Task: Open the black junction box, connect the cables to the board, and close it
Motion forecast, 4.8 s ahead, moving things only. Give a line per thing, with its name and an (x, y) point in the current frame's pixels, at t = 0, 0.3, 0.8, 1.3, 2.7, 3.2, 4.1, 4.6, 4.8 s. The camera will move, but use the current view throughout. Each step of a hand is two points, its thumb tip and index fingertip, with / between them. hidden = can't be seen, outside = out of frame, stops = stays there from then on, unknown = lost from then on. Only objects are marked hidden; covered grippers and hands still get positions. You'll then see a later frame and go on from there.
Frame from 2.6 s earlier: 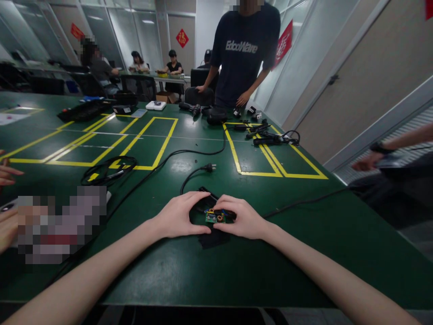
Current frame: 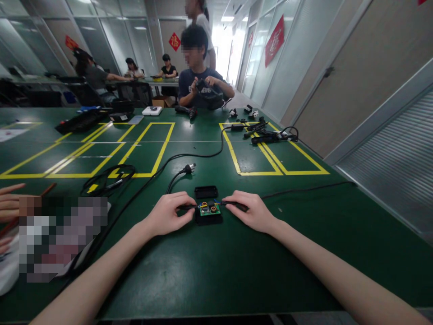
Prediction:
black junction box lid: (206, 192) (206, 192) (206, 192) (206, 192) (206, 192) (206, 192) (206, 192) (209, 202) (211, 202)
left hand: (192, 209)/(195, 210) (193, 215)/(195, 217) (192, 217)/(195, 218) (191, 218)/(194, 218) (196, 215)/(198, 218) (197, 214)/(196, 220) (204, 224)/(207, 200) (204, 224)/(210, 211) (204, 225)/(210, 210)
right hand: (226, 205)/(221, 204) (226, 209)/(221, 210) (225, 211)/(222, 212) (224, 212)/(221, 213) (222, 221)/(220, 215) (222, 222)/(222, 217) (225, 200)/(216, 191) (219, 204)/(212, 198) (220, 203)/(215, 197)

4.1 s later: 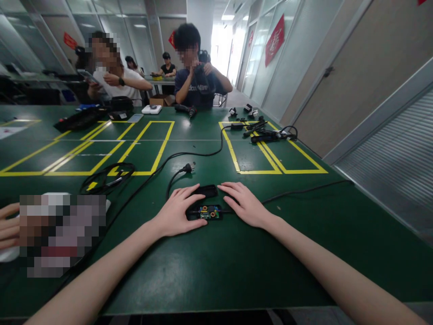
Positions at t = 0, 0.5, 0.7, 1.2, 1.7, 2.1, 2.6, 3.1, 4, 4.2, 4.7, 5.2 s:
black junction box lid: (206, 190) (208, 200) (210, 200) (209, 202) (209, 204) (210, 210) (211, 211) (210, 211) (204, 210) (210, 211) (207, 210) (210, 209)
left hand: (203, 222)/(206, 198) (203, 222)/(209, 209) (203, 223)/(209, 208) (203, 223)/(209, 196) (203, 223)/(209, 196) (203, 223)/(210, 199) (206, 218)/(208, 209) (206, 219)/(205, 211) (211, 217)/(204, 211) (212, 220)/(204, 212) (212, 217)/(205, 211) (211, 217)/(206, 210)
right hand: (224, 198)/(215, 189) (218, 203)/(211, 196) (219, 201)/(214, 196) (220, 202)/(215, 196) (220, 202)/(215, 198) (221, 200)/(214, 197) (217, 220)/(207, 204) (215, 218)/(207, 205) (218, 216)/(205, 208) (215, 220)/(207, 205) (216, 217)/(207, 206) (217, 214)/(211, 207)

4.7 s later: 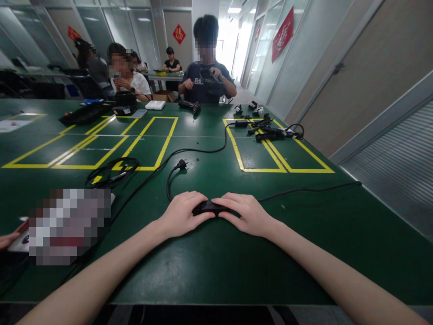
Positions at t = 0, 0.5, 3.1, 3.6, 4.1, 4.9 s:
green circuit board with attached black power cord: hidden hidden (315, 167) (318, 165) (287, 182) (219, 219)
black junction box base: (210, 211) (213, 210) (305, 173) (304, 172) (280, 191) (218, 239)
black junction box lid: (210, 206) (213, 205) (298, 167) (298, 168) (277, 179) (205, 218)
left hand: (214, 213)/(208, 207) (214, 213)/(209, 206) (210, 216)/(218, 207) (210, 217)/(216, 211) (210, 217)/(214, 212) (216, 231)/(218, 212)
right hand: (218, 213)/(210, 202) (220, 210)/(214, 203) (305, 167)/(322, 158) (310, 166)/(319, 159) unknown

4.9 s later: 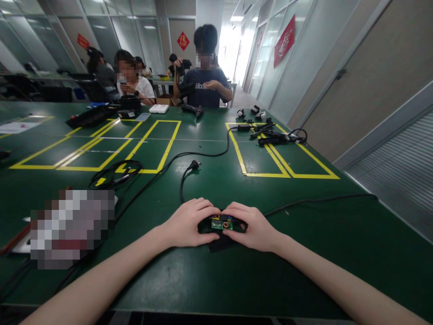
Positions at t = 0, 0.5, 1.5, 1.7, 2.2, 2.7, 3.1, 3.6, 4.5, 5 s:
green circuit board with attached black power cord: (222, 224) (222, 218) (218, 207) (217, 205) (217, 207) (216, 204) (216, 202) (217, 204) (216, 213) (216, 213)
black junction box base: (221, 245) (222, 238) (224, 222) (224, 222) (224, 224) (219, 219) (217, 218) stops
black junction box lid: (208, 223) (215, 200) (215, 194) stops
left hand: (219, 236)/(221, 217) (220, 230)/(222, 206) (206, 206)/(209, 203) (206, 204)/(204, 205) (213, 215)/(212, 198) (207, 210)/(210, 197) (205, 208)/(209, 193) (195, 203)/(200, 203) (197, 211)/(199, 213) (198, 212)/(201, 212)
right hand: (224, 231)/(220, 220) (226, 226)/(216, 209) (236, 208)/(231, 200) (239, 206)/(238, 207) (234, 213)/(227, 197) (232, 206)/(223, 192) (236, 200)/(224, 192) (239, 202)/(231, 202) (235, 211)/(231, 210) (235, 211)/(228, 209)

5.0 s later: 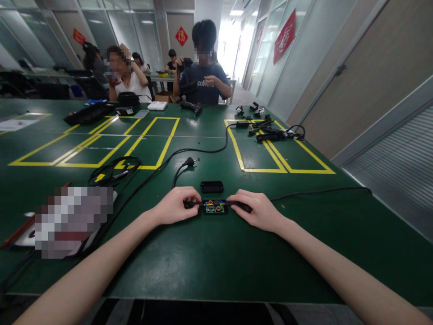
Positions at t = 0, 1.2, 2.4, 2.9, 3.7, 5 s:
black junction box lid: (212, 187) (212, 187) (217, 195) (216, 195) (216, 202) (217, 210)
left hand: (197, 207)/(199, 207) (203, 209)/(209, 200) (209, 216)/(211, 192) (209, 216)/(212, 191) (208, 216)/(213, 197) (216, 217)/(216, 209)
right hand: (233, 206)/(226, 203) (233, 206)/(226, 207) (229, 197)/(223, 193) (230, 195)/(225, 193) (230, 198)/(222, 195) (221, 217)/(218, 209)

